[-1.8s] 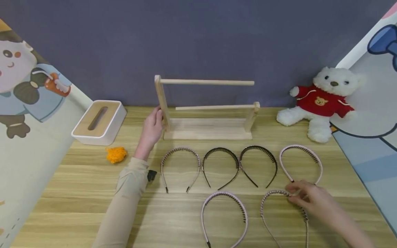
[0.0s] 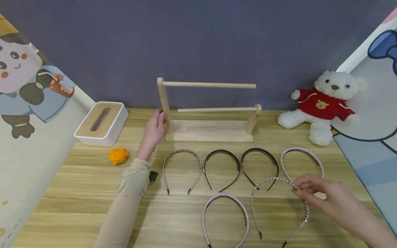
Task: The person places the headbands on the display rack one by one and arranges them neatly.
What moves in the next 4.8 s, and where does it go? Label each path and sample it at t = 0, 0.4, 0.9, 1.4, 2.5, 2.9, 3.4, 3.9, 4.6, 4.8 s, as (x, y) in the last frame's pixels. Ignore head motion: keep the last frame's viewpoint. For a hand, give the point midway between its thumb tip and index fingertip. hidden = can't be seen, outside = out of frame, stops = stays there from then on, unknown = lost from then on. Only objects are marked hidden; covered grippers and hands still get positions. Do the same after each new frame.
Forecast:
thin mauve twisted headband: (280, 209) (277, 189) (269, 164) (269, 138) (266, 100) (260, 98) (244, 96) (233, 93) (209, 94) (201, 95)
right hand: (299, 193) (300, 179) (291, 156) (291, 139) (281, 100) (273, 95) (253, 92) (241, 89) (213, 91) (204, 93)

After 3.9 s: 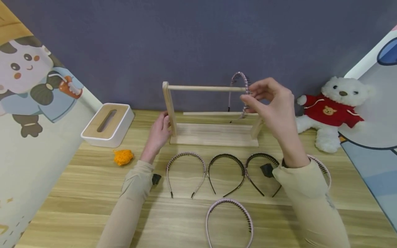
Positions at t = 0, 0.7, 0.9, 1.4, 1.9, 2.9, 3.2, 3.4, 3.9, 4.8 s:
thin mauve twisted headband: (239, 96) (215, 97) (207, 99) (188, 99) (178, 100) (177, 102) stops
right hand: (248, 93) (220, 95) (210, 96) (189, 95) (175, 95) (173, 96) (176, 94) (182, 95) (201, 119) (233, 173)

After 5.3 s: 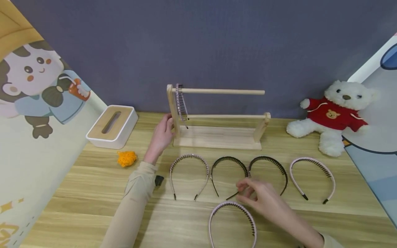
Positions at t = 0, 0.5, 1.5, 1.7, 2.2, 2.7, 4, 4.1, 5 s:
light pink toothed headband: (233, 227) (233, 227) (233, 226) (233, 225) (232, 223) (234, 215) (247, 175) (250, 169) (260, 141)
right hand: (239, 195) (239, 206) (241, 209) (240, 209) (241, 207) (245, 197) (260, 162) (261, 158) (275, 129)

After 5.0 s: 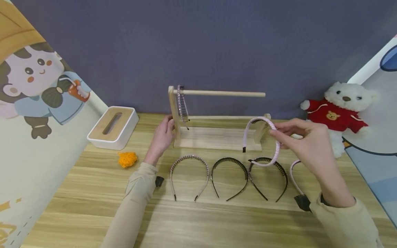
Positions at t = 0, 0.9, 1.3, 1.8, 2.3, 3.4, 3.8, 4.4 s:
light pink toothed headband: (261, 141) (274, 120) (273, 113) (268, 107) (256, 102) (222, 100) (210, 101) (200, 106)
right hand: (275, 130) (289, 107) (287, 99) (281, 91) (267, 86) (226, 85) (212, 87) (198, 93)

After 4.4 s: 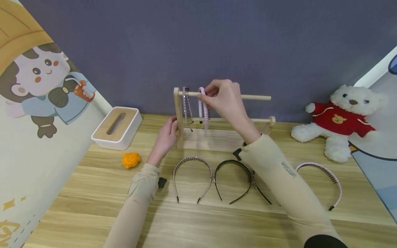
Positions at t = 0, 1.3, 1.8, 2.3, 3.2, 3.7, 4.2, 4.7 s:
right hand: (202, 94) (203, 88) (205, 87) (225, 91) (299, 130) (319, 156) (325, 168) (332, 171)

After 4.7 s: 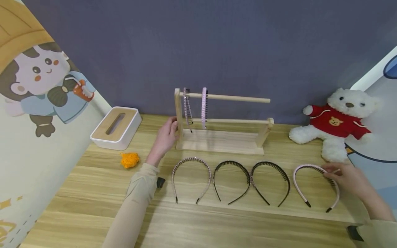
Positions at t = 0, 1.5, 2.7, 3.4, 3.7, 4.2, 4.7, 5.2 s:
light pink toothed headband: (316, 186) (312, 174) (302, 141) (299, 127) (294, 123) (294, 113) (285, 105) (263, 101)
right hand: (329, 172) (334, 163) (331, 141) (320, 131) (316, 127) (309, 117) (300, 110) (276, 104)

